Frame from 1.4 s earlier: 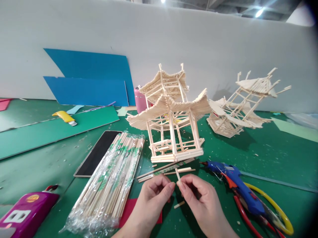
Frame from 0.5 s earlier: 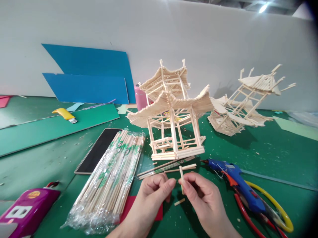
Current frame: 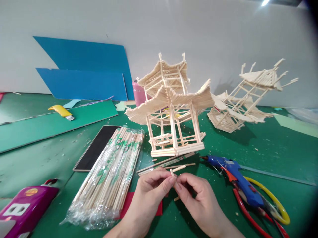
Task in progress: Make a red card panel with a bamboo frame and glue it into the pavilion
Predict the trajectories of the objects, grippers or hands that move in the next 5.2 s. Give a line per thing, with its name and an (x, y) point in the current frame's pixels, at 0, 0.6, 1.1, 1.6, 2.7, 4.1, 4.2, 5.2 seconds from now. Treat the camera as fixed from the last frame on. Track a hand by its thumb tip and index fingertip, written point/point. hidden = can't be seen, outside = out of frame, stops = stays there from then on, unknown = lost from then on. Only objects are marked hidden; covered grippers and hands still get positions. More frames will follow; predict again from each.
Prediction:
blue hot glue gun: (235, 173) (235, 173) (235, 173) (237, 175) (248, 185) (223, 192) stops
right hand: (174, 185)/(175, 196) (177, 185)/(167, 178) unknown

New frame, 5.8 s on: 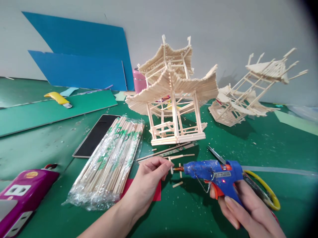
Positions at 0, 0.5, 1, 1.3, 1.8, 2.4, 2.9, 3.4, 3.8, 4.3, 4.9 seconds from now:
blue hot glue gun: (222, 177) (231, 165) (238, 156) (241, 157) stops
short bamboo stick: (177, 184) (177, 184) (177, 184) (176, 183) (191, 163) (179, 166) (177, 168) stops

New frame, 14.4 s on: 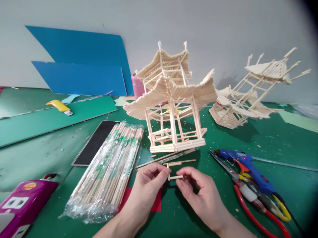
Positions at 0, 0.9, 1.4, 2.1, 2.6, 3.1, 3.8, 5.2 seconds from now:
left hand: (172, 169)/(171, 177) (173, 169)/(172, 177) (172, 170)/(171, 178) (172, 169)/(172, 177) (171, 169)/(170, 177) (171, 168)/(170, 178) (171, 168)/(169, 178) (167, 171)/(165, 185)
right hand: (178, 181)/(176, 180) (178, 180)/(177, 184) (179, 180)/(177, 184) (178, 179)/(177, 183) (177, 181)/(175, 176) (178, 180)/(176, 181) (180, 179)/(177, 176) (195, 169)/(190, 164)

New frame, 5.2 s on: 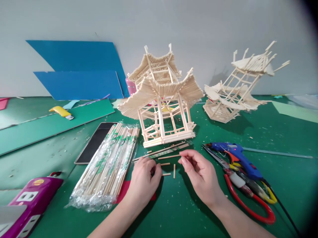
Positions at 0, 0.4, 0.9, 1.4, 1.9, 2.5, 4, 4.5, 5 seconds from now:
left hand: (160, 164)/(158, 177) (163, 177)/(164, 164) (166, 175)/(167, 162) (165, 173)/(167, 164) (162, 174)/(165, 161) (158, 174)/(165, 160) (163, 173)/(167, 164) (157, 177)/(161, 164) (141, 199)/(148, 185)
right hand: (183, 160)/(179, 156) (183, 161)/(180, 157) (182, 161)/(178, 158) (173, 173)/(168, 163) (173, 173)/(169, 171) (173, 174)/(170, 174) (180, 161)/(174, 158) (181, 162)/(175, 159) (185, 169)/(177, 168)

